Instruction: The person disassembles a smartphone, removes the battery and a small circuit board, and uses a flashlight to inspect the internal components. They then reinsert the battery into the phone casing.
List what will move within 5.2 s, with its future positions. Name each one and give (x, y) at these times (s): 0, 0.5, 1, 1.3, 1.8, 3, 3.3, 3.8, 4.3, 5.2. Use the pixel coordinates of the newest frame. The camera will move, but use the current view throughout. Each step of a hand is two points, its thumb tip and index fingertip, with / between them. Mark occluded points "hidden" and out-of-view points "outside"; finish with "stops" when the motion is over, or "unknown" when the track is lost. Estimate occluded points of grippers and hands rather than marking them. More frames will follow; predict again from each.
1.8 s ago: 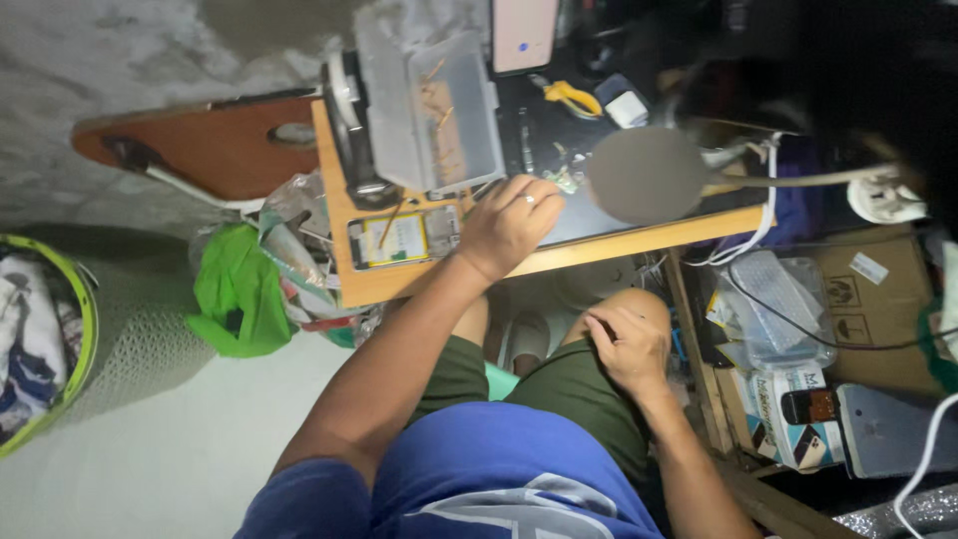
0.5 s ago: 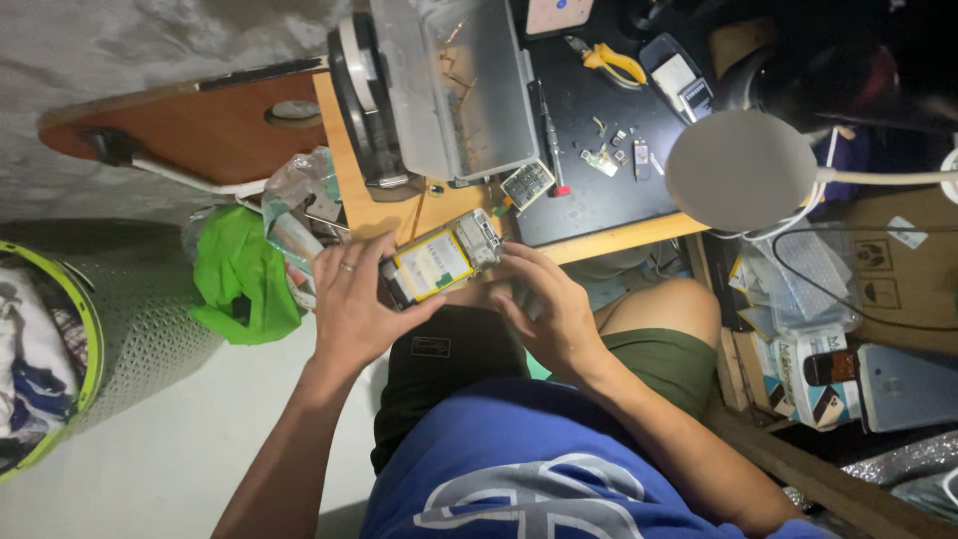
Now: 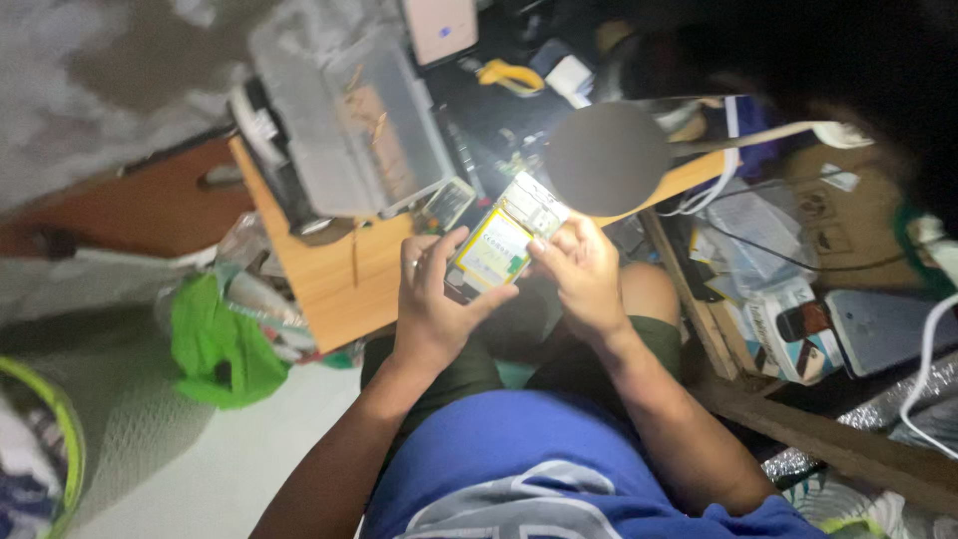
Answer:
opened white smartphone chassis: (501, 243) (533, 213) (531, 211) (529, 212) (529, 214) (526, 198) (530, 196) (515, 200) stops
yellow-edged phone battery: (494, 252) (534, 229) (533, 225) (531, 227) (528, 229) (530, 212) (534, 212) (520, 213) stops
left hand: (509, 291)/(458, 228) (519, 212)/(523, 179) (522, 208)/(526, 174) (521, 208)/(524, 175) (515, 210)/(522, 175) (513, 227)/(507, 160) (518, 224)/(506, 164) (528, 217)/(513, 190) (521, 217)/(514, 191) (522, 214)/(507, 197)
right hand: (534, 246)/(538, 209) (558, 204)/(568, 182) (560, 193)/(567, 175) (559, 194)/(561, 181) (553, 206)/(554, 188) (545, 241)/(548, 203) (548, 238)/(551, 200) (538, 242)/(543, 204) (543, 216)/(545, 196) (534, 213)/(547, 213)

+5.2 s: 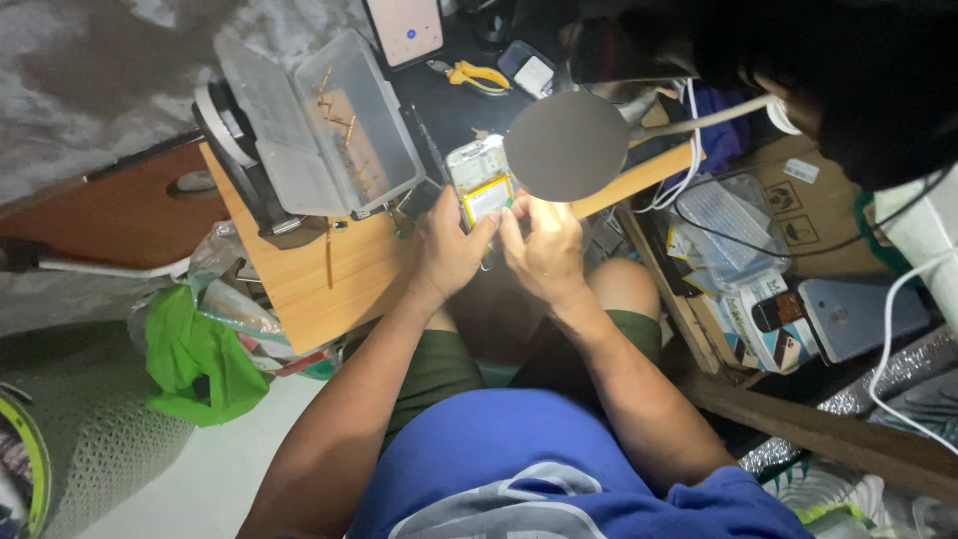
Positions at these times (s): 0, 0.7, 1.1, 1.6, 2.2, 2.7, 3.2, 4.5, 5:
opened white smartphone chassis: (486, 195) (488, 207) (469, 194) (477, 192) (478, 198) (476, 204) (463, 213) (471, 213) (477, 216)
yellow-edged phone battery: (489, 207) (490, 218) (472, 208) (478, 206) (480, 210) (476, 219) (464, 230) (468, 237) (474, 240)
left hand: (493, 213)/(478, 198) (491, 220)/(481, 199) (482, 200)/(472, 179) (487, 203)/(474, 179) (486, 205)/(481, 186) (492, 212)/(499, 195) (427, 182)/(486, 187) (447, 185)/(492, 195) (452, 185)/(501, 191)
right hand: (504, 211)/(517, 211) (527, 206)/(525, 200) (504, 213)/(510, 198) (499, 211)/(506, 210) (508, 213)/(508, 213) (512, 221)/(512, 220) (504, 231)/(509, 238) (500, 209)/(502, 194) (513, 211)/(511, 214)

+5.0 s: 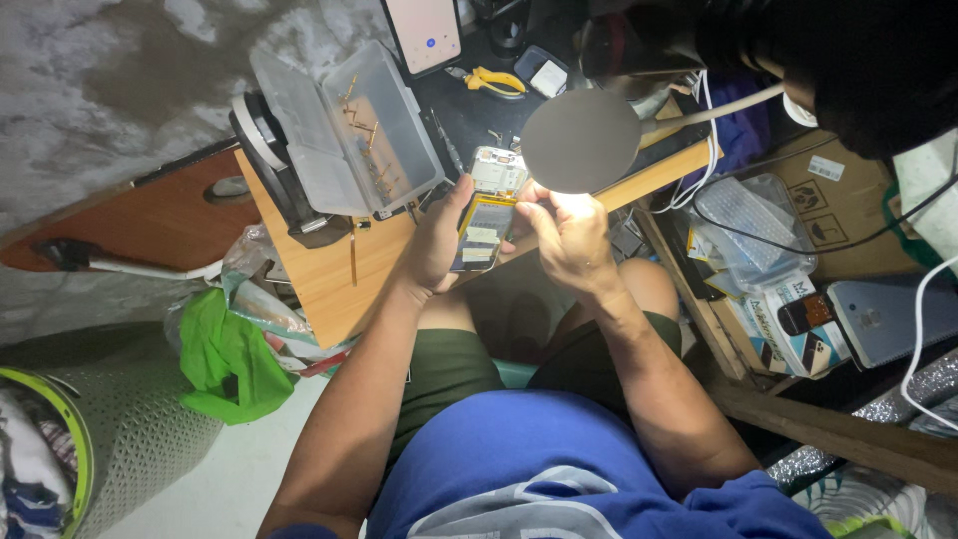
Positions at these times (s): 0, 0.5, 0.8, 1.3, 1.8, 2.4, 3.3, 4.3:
opened white smartphone chassis: (488, 208) (482, 196) (489, 198) (480, 205) (489, 212) (493, 211) (437, 188) (448, 193)
yellow-edged phone battery: (485, 231) (488, 236) (496, 247) (523, 236) (558, 256) (533, 251) (498, 282) (557, 245)
left hand: (464, 178)/(511, 185) (451, 167)/(496, 176) (457, 169)/(510, 187) (447, 178)/(500, 190) (459, 182)/(512, 207) (472, 190)/(513, 207) (381, 168)/(457, 169) (399, 169)/(477, 173)
right hand: (523, 202)/(521, 205) (513, 235)/(511, 216) (520, 245)/(515, 237) (546, 235)/(546, 226) (580, 237)/(562, 235) (543, 266)/(543, 238) (491, 258)/(498, 250) (573, 224)/(544, 197)

